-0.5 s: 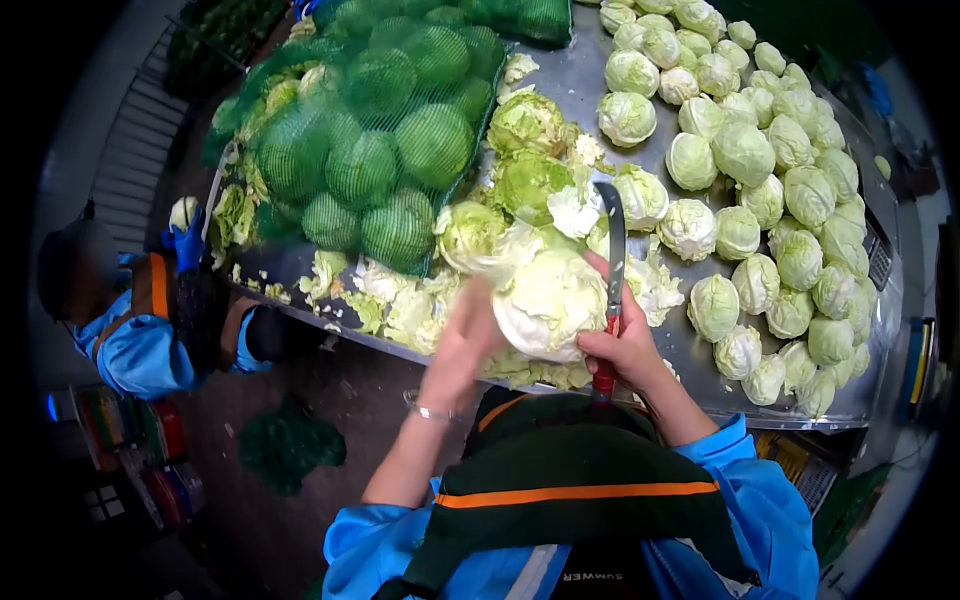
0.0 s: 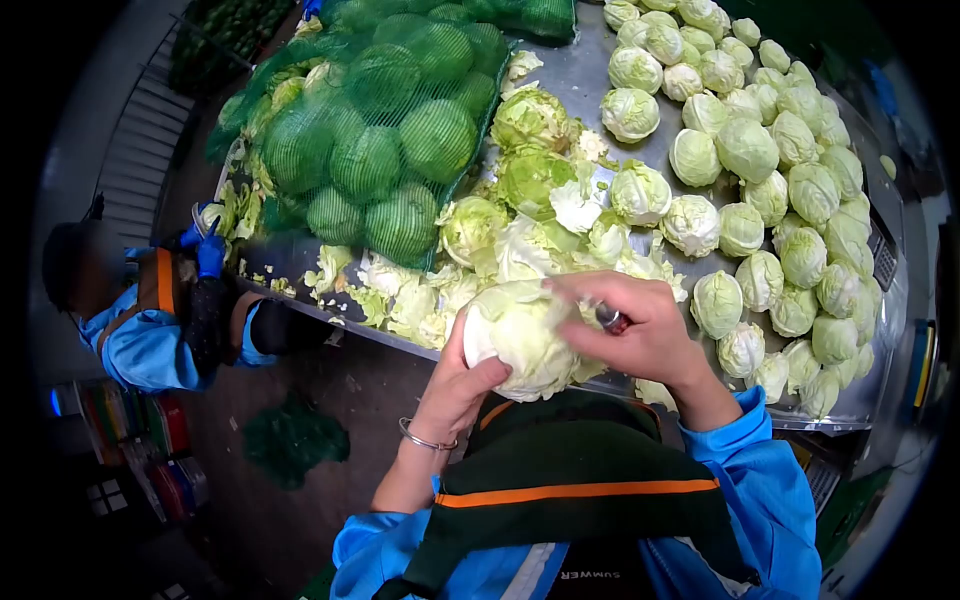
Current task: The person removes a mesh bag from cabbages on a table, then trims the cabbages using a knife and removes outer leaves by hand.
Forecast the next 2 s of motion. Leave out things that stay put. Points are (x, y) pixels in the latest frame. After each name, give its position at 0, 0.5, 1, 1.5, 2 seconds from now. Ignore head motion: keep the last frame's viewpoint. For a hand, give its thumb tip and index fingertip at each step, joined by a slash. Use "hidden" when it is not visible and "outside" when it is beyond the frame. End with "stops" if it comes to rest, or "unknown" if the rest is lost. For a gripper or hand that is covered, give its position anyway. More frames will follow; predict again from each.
pale green cabbage: (521, 339) (492, 331) (480, 320) (476, 301) (501, 300)
curved knife with red handle: (607, 316) (575, 318) (552, 245) (556, 314) (561, 256)
left hand: (513, 371)/(499, 296) (516, 370)/(447, 280) (493, 375)/(439, 278) (428, 313)/(471, 277) (426, 305)/(507, 288)
right hand: (569, 320)/(572, 282) (539, 326)/(532, 267) (527, 320)/(502, 260) (519, 312)/(515, 268) (541, 275)/(522, 223)

